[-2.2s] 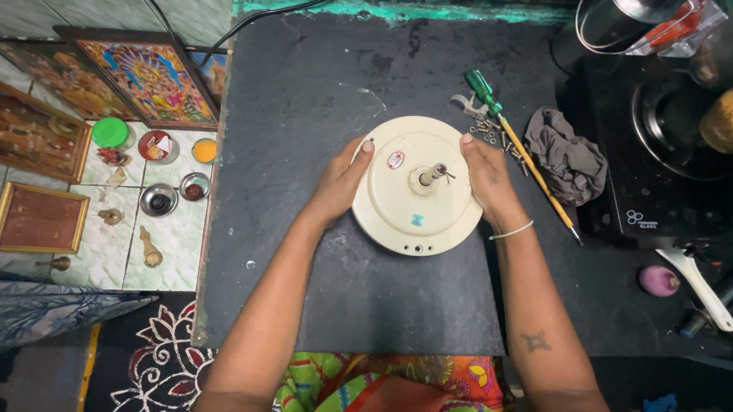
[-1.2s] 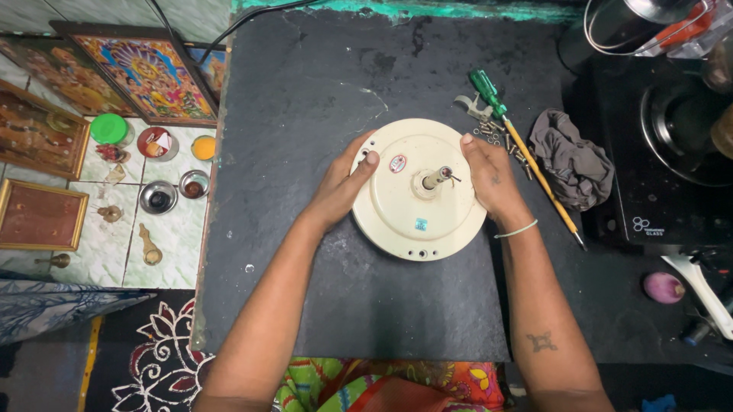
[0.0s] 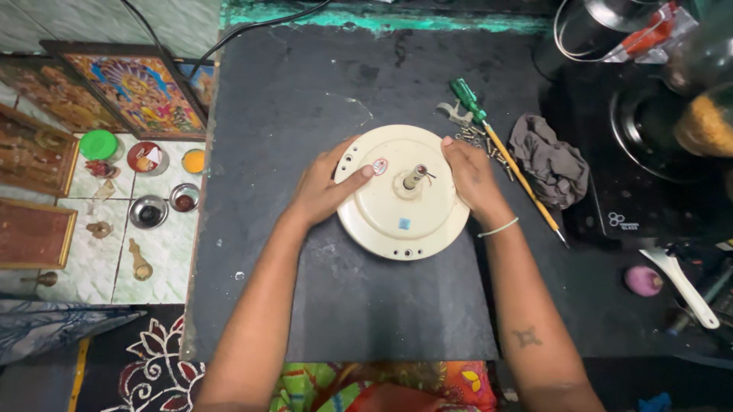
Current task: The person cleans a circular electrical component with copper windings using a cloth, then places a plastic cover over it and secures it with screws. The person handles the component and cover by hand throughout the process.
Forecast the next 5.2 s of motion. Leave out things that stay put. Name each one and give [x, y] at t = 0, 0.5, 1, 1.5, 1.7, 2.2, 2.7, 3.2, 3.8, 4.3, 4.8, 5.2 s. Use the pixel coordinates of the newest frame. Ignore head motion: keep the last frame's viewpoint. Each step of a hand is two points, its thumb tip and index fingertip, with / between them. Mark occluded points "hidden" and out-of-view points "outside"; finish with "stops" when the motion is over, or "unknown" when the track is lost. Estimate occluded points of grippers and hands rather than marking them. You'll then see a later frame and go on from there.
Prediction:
small metal screw: hidden hidden hidden [492, 128] [464, 195] [413, 247] [413, 250] [412, 249] [415, 243] stops
left hand: [371, 171]/[367, 142] [327, 141]/[338, 129] [331, 139]/[341, 127] [337, 137]/[343, 127] [340, 141]/[345, 128] [353, 150]/[351, 133] [355, 151]/[352, 135] [356, 151]/[355, 137] [354, 151]/[354, 137] [350, 148]/[353, 132] [349, 151]/[349, 132] [322, 133]/[317, 123]
right hand: [446, 140]/[439, 161] [494, 139]/[496, 134] [483, 146]/[486, 139] [492, 138]/[490, 121] [472, 197]/[467, 186] [421, 251]/[415, 242] [422, 253]/[418, 247] [428, 255]/[417, 248] [524, 155]/[523, 154] [474, 168]/[482, 161] [490, 166]/[492, 155] [488, 168]/[494, 164]

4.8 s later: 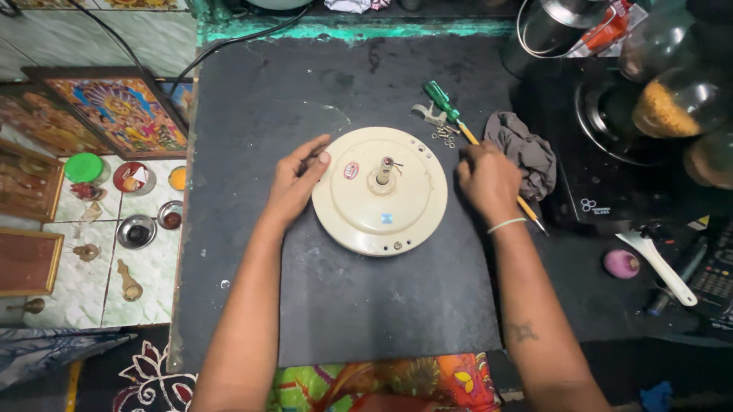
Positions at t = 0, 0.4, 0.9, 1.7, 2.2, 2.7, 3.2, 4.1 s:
small metal screw: hidden hidden [449, 196] [438, 192] [431, 199] [418, 206] [414, 237] [397, 229]
left hand: [327, 157]/[326, 140] [297, 140]/[292, 131] [452, 202]/[454, 183] [432, 198]/[430, 188] [426, 205]/[424, 197] [415, 216]/[413, 208] [322, 162]/[298, 145] [316, 156]/[301, 146]
right hand: [464, 165]/[465, 154] [463, 168]/[468, 163] [460, 196]/[455, 193] [445, 199]/[443, 185] [435, 206]/[435, 194] [426, 211]/[424, 197] [423, 241]/[416, 235] [408, 234]/[398, 228]

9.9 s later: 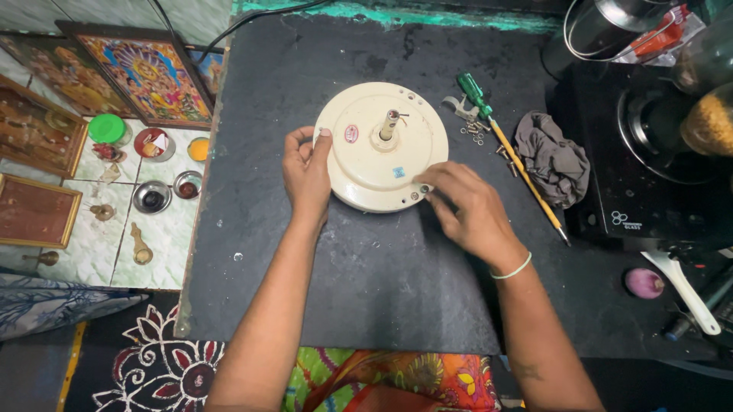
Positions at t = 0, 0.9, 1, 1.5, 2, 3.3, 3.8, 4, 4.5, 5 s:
small metal screw: [425, 189] [425, 188] [427, 188] [425, 188] [425, 190] [425, 188] [458, 172] [465, 196] hidden hidden
left hand: [325, 132]/[319, 130] [326, 131]/[318, 129] [327, 132]/[319, 129] [326, 131]/[320, 129] [326, 131]/[318, 129] [326, 131]/[320, 128] [327, 130]/[321, 127] [328, 126]/[322, 123] [326, 112]/[329, 117] [324, 113]/[333, 128]
right hand: [431, 199]/[422, 181] [431, 199]/[426, 181] [425, 197]/[428, 183] [427, 195]/[426, 184] [429, 198]/[420, 190] [422, 193]/[429, 184] [462, 179]/[465, 172] [463, 203]/[470, 187] [426, 189]/[442, 147] [420, 192]/[440, 156]

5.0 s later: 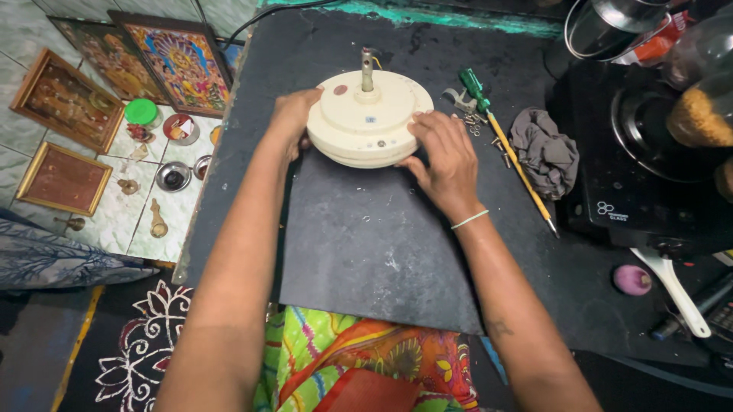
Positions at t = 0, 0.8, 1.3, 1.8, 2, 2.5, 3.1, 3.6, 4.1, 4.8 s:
cream round fan motor housing with cover: [369, 118] [368, 124] [366, 122] [366, 126] [367, 128] [367, 132] [365, 132] [366, 132] stops
left hand: [320, 89]/[329, 104] [291, 94]/[321, 85] [294, 84]/[325, 78] [284, 82]/[327, 78] [278, 85]/[327, 80] [268, 101]/[322, 91] [265, 95]/[321, 84] [260, 97]/[320, 88] [258, 99]/[320, 92] [289, 92]/[330, 86]
right hand: [397, 163]/[414, 127] [405, 153]/[432, 108] [402, 154]/[429, 111] [402, 160]/[428, 114] [408, 159]/[429, 117] [418, 157]/[433, 115] [413, 157]/[428, 115] [414, 159]/[429, 115] [415, 159]/[430, 116] [420, 154]/[432, 122]

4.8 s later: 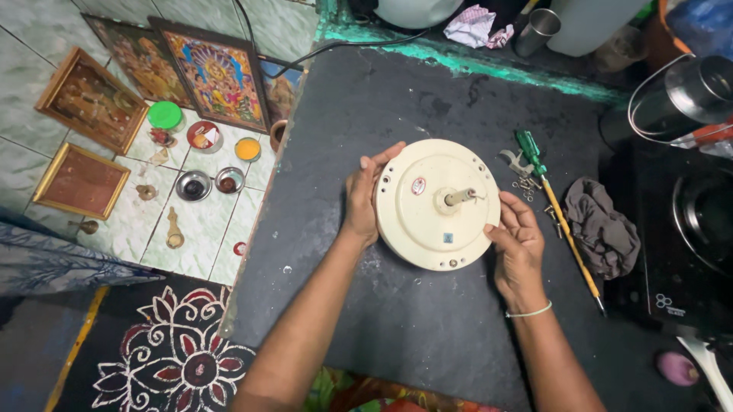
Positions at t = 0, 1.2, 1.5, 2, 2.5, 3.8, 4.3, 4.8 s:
left hand: [364, 159]/[399, 148] [348, 163]/[403, 156] [350, 164]/[406, 156] [345, 166]/[406, 156] [380, 173]/[403, 155] [406, 187]/[406, 157] [400, 179]/[406, 158] [405, 185]/[410, 158]
right hand: [487, 228]/[501, 195] [497, 187]/[487, 169] [498, 188]/[489, 170] [500, 189]/[491, 170] [475, 200]/[498, 161] [469, 204]/[492, 166] [468, 202]/[492, 169] [471, 206]/[500, 175]

